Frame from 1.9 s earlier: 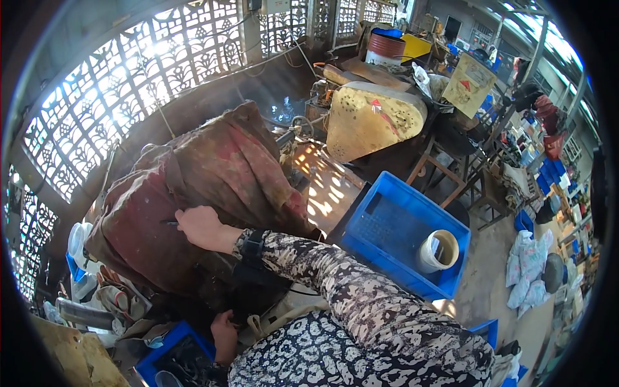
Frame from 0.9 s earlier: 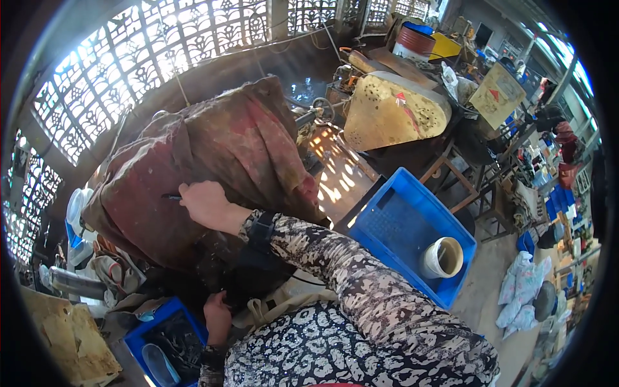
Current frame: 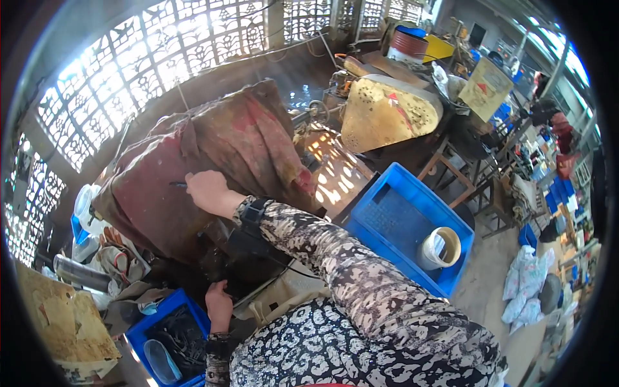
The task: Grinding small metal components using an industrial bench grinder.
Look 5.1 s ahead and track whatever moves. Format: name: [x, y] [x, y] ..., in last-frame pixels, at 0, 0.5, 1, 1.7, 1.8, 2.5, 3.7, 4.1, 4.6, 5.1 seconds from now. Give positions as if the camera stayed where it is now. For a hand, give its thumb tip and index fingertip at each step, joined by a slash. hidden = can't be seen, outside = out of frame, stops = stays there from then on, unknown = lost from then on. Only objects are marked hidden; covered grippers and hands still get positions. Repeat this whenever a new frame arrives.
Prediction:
bunch of dark metal blades: [180, 184] [179, 185] [179, 186] [186, 179] [187, 180] [194, 177] [243, 229] [299, 291] [300, 235] [258, 232]
thin dark metal blade: hidden hidden hidden hidden hidden hidden hidden [225, 249] [238, 243] [228, 245]
left hand: [222, 291]/[226, 282] [224, 293]/[228, 283] [227, 296]/[228, 285] [227, 292]/[230, 285] [228, 290]/[230, 283] [239, 287]/[241, 283] [211, 260]/[211, 250] [227, 264]/[228, 259] [231, 262]/[231, 262] [240, 257]/[239, 259]
right hand: [192, 190]/[195, 185] [196, 192]/[195, 186] [196, 193]/[195, 187] [194, 191]/[198, 184] [194, 190]/[198, 182] [201, 183]/[206, 177] [244, 237]/[245, 228] [301, 297]/[297, 289] [302, 245]/[294, 240] [251, 235]/[248, 231]

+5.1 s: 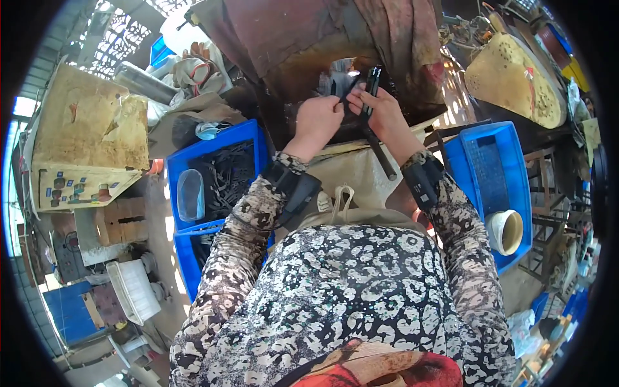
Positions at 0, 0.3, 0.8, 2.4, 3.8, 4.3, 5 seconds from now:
bunch of dark metal blades: [370, 91] [362, 88] [388, 120] [391, 152] [369, 81] [379, 107] [377, 117]
grinder fixture lever handle: [380, 156] [380, 156] [380, 156] [375, 124] [334, 36] stops
thin dark metal blade: [333, 89] [336, 92] [319, 91] hidden hidden hidden hidden
left hand: [340, 106]/[337, 109] [345, 117]/[343, 114] [306, 108]/[316, 93] [308, 120]/[314, 105] [348, 97]/[351, 92] [368, 107]/[372, 106] [355, 105]/[353, 109]
right hand: [362, 91]/[359, 86] [351, 95]/[351, 91] [382, 131]/[383, 133] [390, 160]/[384, 143] [375, 93]/[370, 90] [383, 121]/[380, 114] [379, 117]/[376, 116]

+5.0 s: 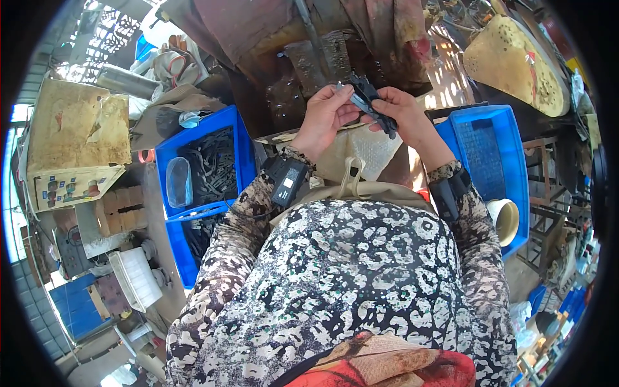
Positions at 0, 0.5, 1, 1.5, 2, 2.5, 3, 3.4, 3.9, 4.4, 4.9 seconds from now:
bunch of dark metal blades: [370, 104] [374, 108] [374, 108] [371, 106] [369, 115] [363, 106] [393, 59] [411, 75] [422, 77] [395, 80] [399, 79]
thin dark metal blade: hidden hidden hidden hidden hidden hidden hidden hidden hidden [231, 156] outside
left hand: [346, 89]/[345, 94] [353, 91]/[359, 92] [345, 90]/[351, 88] [348, 94]/[353, 90] [352, 94]/[356, 87] [344, 94]/[347, 87] [259, 105]/[271, 110] [245, 157]/[248, 156] [250, 150]/[246, 148] [236, 159]/[231, 154] outside
right hand: [373, 103]/[370, 101] [379, 104]/[373, 104] [384, 95]/[378, 95] [372, 103]/[369, 90] [373, 107]/[364, 89] [371, 117]/[365, 121] [398, 72]/[399, 71] [416, 86]/[418, 83] [425, 90]/[429, 91] [399, 93]/[401, 93] [402, 95]/[410, 98]

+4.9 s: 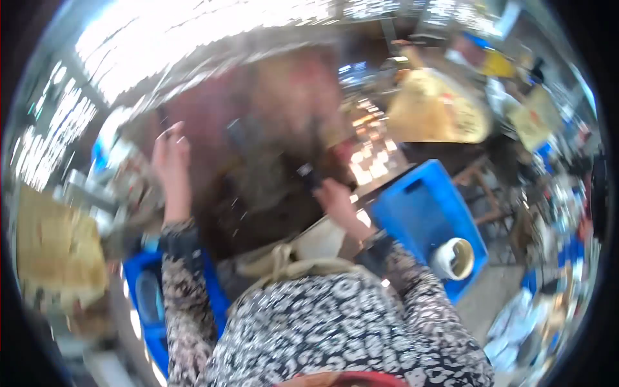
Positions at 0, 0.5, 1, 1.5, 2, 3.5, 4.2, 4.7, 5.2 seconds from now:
bunch of dark metal blades: [310, 179] [392, 207] [409, 198] [426, 195] [421, 202] [412, 289] [404, 286] [432, 275] [424, 252]
thin dark metal blade: [163, 118] [240, 75] [246, 87] [241, 85] [235, 88] hidden hidden [260, 151] [307, 224]
left hand: [176, 135]/[182, 127] [240, 85]/[244, 86] [239, 98]/[241, 95] [235, 98]/[236, 90] [229, 100]/[231, 91] [224, 82]/[224, 72] [219, 88]/[218, 79] [265, 160]/[264, 161] [308, 237]/[311, 227]
right hand: [316, 191]/[324, 191] [390, 216]/[392, 218] [406, 208]/[407, 211] [421, 203]/[421, 206] [417, 210]/[418, 213] [404, 294]/[402, 298] [399, 293]/[399, 296] [428, 284]/[426, 287] [422, 258]/[421, 258]

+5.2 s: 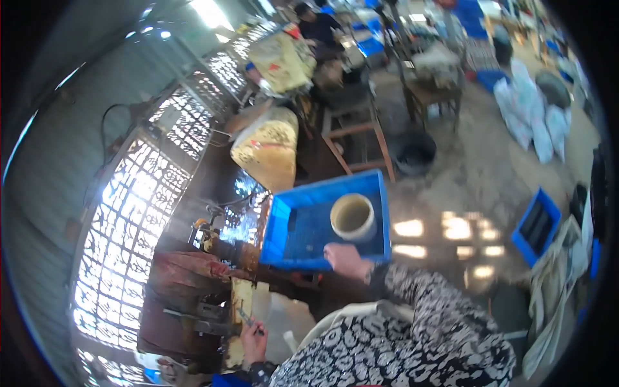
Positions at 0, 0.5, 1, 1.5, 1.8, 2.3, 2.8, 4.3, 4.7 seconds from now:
bunch of dark metal blades: [323, 252] [284, 282] [246, 299] [231, 284] [188, 294] [165, 306] [167, 312] stops
thin dark metal blade: [246, 318] [241, 341] [239, 353] [244, 348] [229, 365] [218, 363] [208, 360] [213, 358] [215, 355]
left hand: [253, 324]/[252, 317] [248, 347]/[236, 335] [251, 362]/[250, 356] [254, 359]/[254, 352] [242, 372]/[238, 365] [224, 377]/[221, 370] [216, 368]/[214, 362] [226, 367]/[222, 359] [228, 367]/[224, 358]
right hand: [326, 256]/[328, 255] [292, 285]/[297, 282] [255, 300]/[257, 295] [232, 291]/[230, 281] [191, 300]/[190, 291] [171, 309]/[172, 307] stops

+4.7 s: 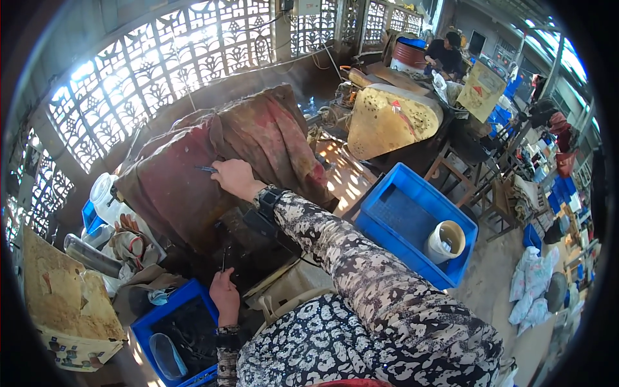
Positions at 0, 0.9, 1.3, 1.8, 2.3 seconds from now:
bunch of dark metal blades: [208, 169] [218, 157] [240, 174] [311, 271] [313, 244]
grinder fixture lever handle: hidden [238, 186] [252, 200] [289, 256] [297, 265]
thin dark metal blade: [223, 260] [229, 257] [235, 251] [242, 244] [248, 238]
left hand: [228, 283]/[232, 271] [234, 276]/[234, 265] [214, 254]/[216, 242] [243, 251]/[239, 253] [244, 257]/[244, 263]
right hand: [214, 177]/[218, 173] [217, 167]/[221, 160] [239, 186]/[243, 179] [311, 277]/[306, 269] [314, 256]/[309, 254]

